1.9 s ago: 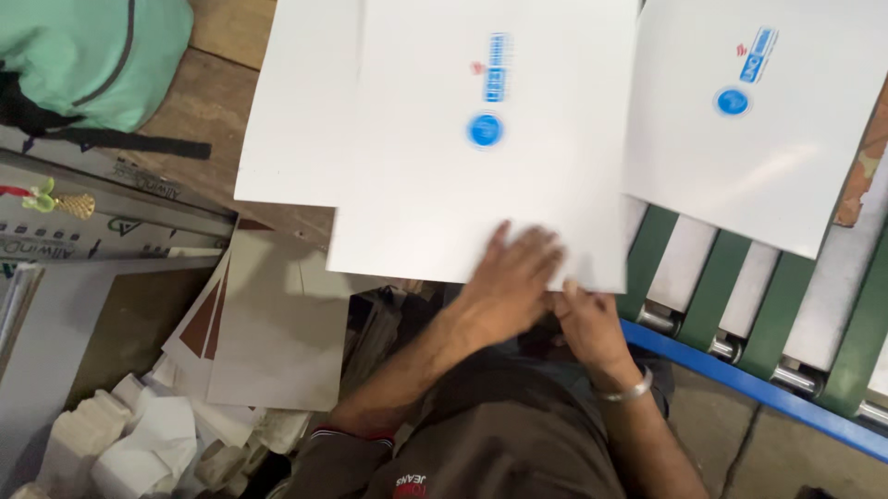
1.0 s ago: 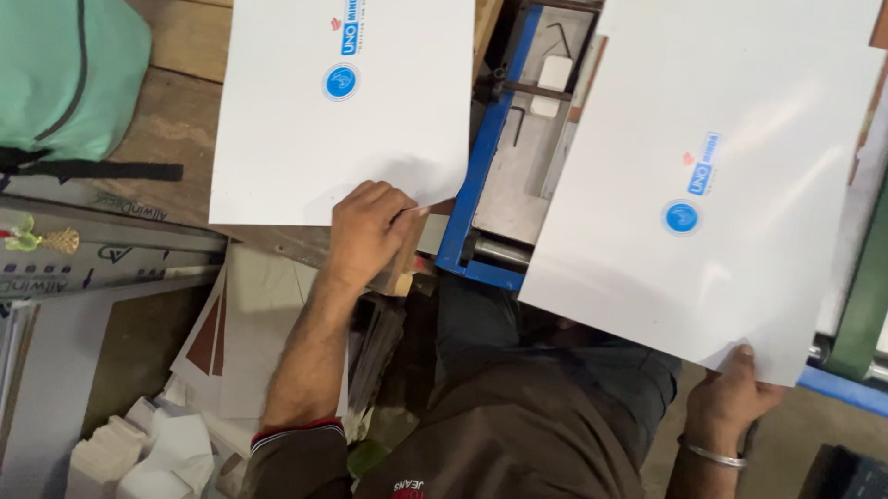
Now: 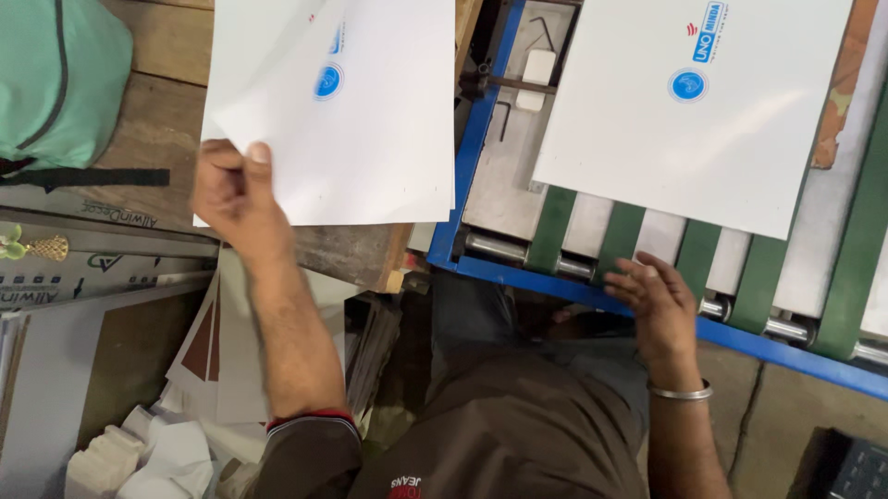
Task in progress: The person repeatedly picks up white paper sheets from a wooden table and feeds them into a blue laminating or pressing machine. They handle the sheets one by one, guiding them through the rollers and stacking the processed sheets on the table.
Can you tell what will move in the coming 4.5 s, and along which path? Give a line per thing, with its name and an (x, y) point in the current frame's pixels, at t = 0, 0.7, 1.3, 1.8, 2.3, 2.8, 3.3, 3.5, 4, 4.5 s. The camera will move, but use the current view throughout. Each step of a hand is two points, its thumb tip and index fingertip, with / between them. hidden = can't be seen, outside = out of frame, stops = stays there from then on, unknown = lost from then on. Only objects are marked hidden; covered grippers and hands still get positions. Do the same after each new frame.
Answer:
white paper sheet with blue logo: (284, 62) (617, 138) (669, 180) (678, 123) (690, 71) hidden hidden hidden hidden hidden
white paper sheet with blue logo: (368, 118) (368, 118) (331, 77) (330, 81) (445, 122) (664, 149) (673, 191) (668, 173) (622, 99) (622, 99)
white paper sheet with blue logo: hidden hidden hidden hidden (261, 121) (331, 80) (333, 83) (330, 83) (317, 92) (302, 106)
left hand: (264, 148)/(260, 176) (402, 226)/(411, 198) (413, 216)/(408, 205) (397, 210)/(398, 194) (540, 300)/(547, 266) (411, 206)/(414, 197) (403, 209)/(395, 209) (405, 207)/(382, 215) (402, 210)/(373, 216) (410, 200)/(383, 209)
right hand: (648, 269)/(637, 254) (740, 269)/(741, 261) (732, 338)/(733, 330) (701, 283)/(689, 273) (577, 252)/(579, 236) (774, 284)/(783, 279) (733, 348)/(750, 329) (731, 322)/(735, 308) (698, 288)/(684, 277) (661, 277)/(651, 265)

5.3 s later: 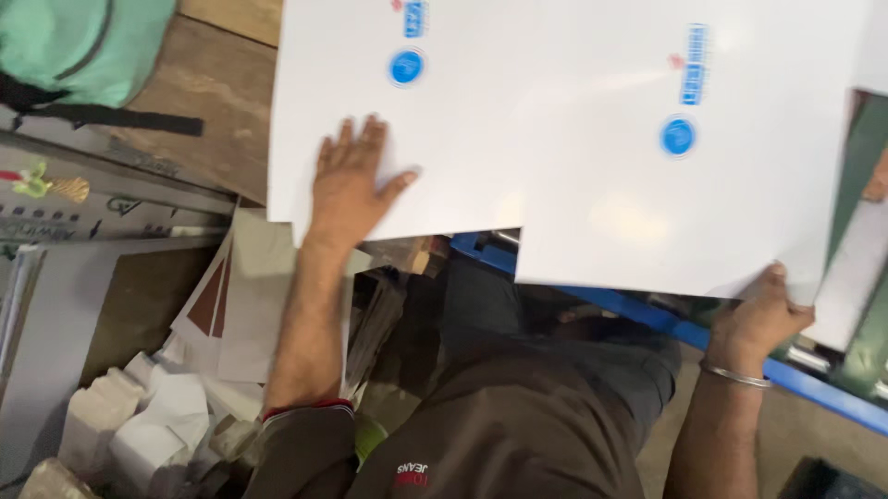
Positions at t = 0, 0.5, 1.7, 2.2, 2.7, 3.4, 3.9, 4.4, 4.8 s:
white paper sheet with blue logo: (683, 118) (736, 153) (770, 46) (770, 46) hidden hidden hidden hidden hidden
white paper sheet with blue logo: (407, 76) (408, 61) (430, 91) (436, 89) (482, 72) (776, 64) (802, 29) (802, 29) hidden
white paper sheet with blue logo: hidden hidden hidden hidden (304, 146) (399, 81) (400, 91) (531, 157) (714, 152)
white paper sheet with blue logo: hidden hidden hidden hidden hidden hidden hidden (317, 48) (336, 47)
left hand: (416, 173)/(378, 125) (442, 216)/(453, 191) (520, 230)/(502, 191) (498, 234)/(505, 205) (559, 244)/(573, 197) (433, 241)/(439, 227) (423, 212)/(416, 219) (359, 166)/(355, 152) (379, 157)/(374, 159)
right hand: (781, 268)/(789, 268) (792, 305)/(804, 288) (591, 198)/(557, 186) (546, 217)/(546, 202) (548, 239)/(543, 206) (796, 190)/(805, 186) (736, 161)/(724, 161) (680, 230)/(687, 209) (816, 275)/(836, 256)

